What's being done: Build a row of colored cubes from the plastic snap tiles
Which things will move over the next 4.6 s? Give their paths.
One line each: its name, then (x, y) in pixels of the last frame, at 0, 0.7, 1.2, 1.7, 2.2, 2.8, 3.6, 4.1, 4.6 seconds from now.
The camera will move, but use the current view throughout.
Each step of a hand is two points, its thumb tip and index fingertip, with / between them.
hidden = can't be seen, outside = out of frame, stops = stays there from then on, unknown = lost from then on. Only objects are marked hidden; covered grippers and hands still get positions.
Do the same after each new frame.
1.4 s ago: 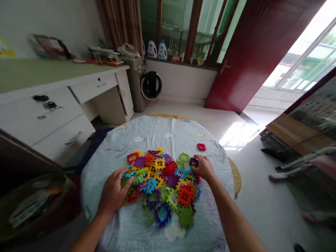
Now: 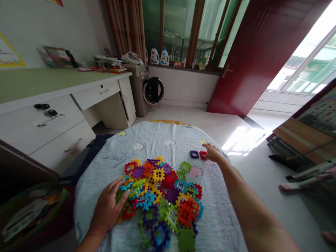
green window tile: (185, 167) (185, 167) (185, 167) (185, 167) (188, 166) (192, 167) stops
green snap tile: (181, 175) (181, 175) (181, 175) (181, 175) (181, 175) (181, 175) (193, 176) (201, 177) (196, 166)
right hand: (203, 157)/(201, 146) (208, 160)/(203, 153) (196, 160)/(192, 152) (194, 159)/(191, 148) (190, 167)/(188, 169) (195, 171)/(197, 166) (201, 175)/(198, 173) (199, 181)/(202, 173) (193, 171)/(196, 163)

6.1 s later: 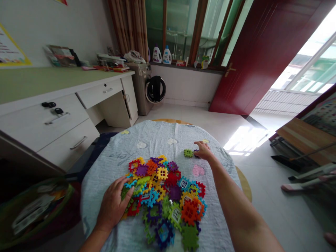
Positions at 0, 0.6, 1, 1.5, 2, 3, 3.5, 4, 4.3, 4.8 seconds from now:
left hand: (132, 189)/(129, 181) (132, 189)/(129, 181) (132, 189)/(129, 180) (132, 188)/(129, 180) (132, 189)/(129, 180) (132, 189)/(130, 181) (131, 189)/(130, 180) (131, 189)/(130, 181) (124, 188)/(125, 182) (123, 188)/(124, 182)
right hand: (195, 153)/(193, 144) (188, 157)/(186, 150) (202, 150)/(202, 144) (190, 160)/(189, 149) (187, 157)/(185, 150) (198, 158)/(194, 150) (195, 172)/(193, 168) (198, 175)/(195, 173) (201, 173)/(199, 171) (200, 177)/(197, 172)

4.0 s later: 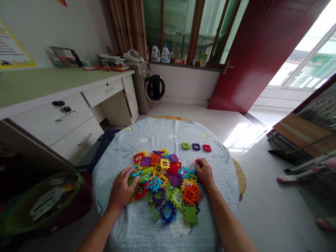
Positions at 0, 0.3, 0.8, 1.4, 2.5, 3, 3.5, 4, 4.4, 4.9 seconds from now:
solid lime tile: hidden hidden hidden (147, 172) (144, 176) (145, 175) (158, 152) (179, 144) stops
left hand: (137, 177)/(136, 171) (131, 176)/(131, 171) (130, 176)/(131, 171) (140, 176)/(146, 170) (137, 183)/(144, 174) (140, 187)/(146, 173) (160, 160)/(159, 150) (177, 151)/(177, 143) stops

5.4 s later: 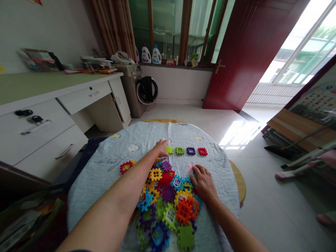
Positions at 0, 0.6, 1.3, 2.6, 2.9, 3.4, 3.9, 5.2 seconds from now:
left hand: (168, 156)/(169, 142) (147, 188)/(152, 182) (146, 193)/(146, 188) (150, 201)/(156, 182) (153, 193)/(163, 180) (150, 203)/(151, 183) (150, 196)/(155, 176) (156, 196)/(160, 181)

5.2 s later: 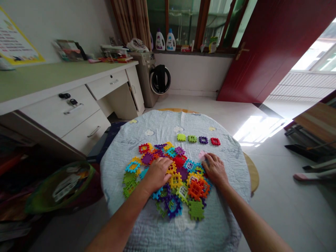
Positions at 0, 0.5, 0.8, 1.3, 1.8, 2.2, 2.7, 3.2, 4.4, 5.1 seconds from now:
yellow frame tile: (176, 180) (176, 180) (176, 180) (176, 180) (178, 179) (177, 180) (177, 180) (170, 146) (172, 136) (170, 136)
left hand: (170, 174)/(174, 163) (168, 169)/(176, 162) (166, 175)/(175, 162) (168, 181)/(183, 167) (173, 184)/(183, 174) (171, 180)/(182, 177) (173, 179)/(181, 178) (167, 152)/(173, 141) (169, 141)/(172, 137) (169, 140)/(171, 131)

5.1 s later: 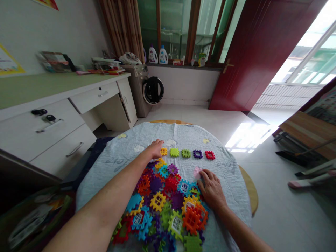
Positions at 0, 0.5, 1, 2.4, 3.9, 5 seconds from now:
light blue window tile: (184, 187) (184, 187) (184, 187) (184, 187) (169, 191) (164, 190)
left hand: (161, 156)/(164, 145) (163, 182)/(166, 172) (150, 202)/(155, 201) (123, 186)/(126, 182) (122, 187)/(124, 185) (145, 191)/(147, 176)
right hand: (199, 180)/(199, 173) (200, 180)/(199, 173) (199, 180)/(199, 173) (198, 175)/(196, 172) (166, 203)/(165, 181) (162, 200)/(156, 182)

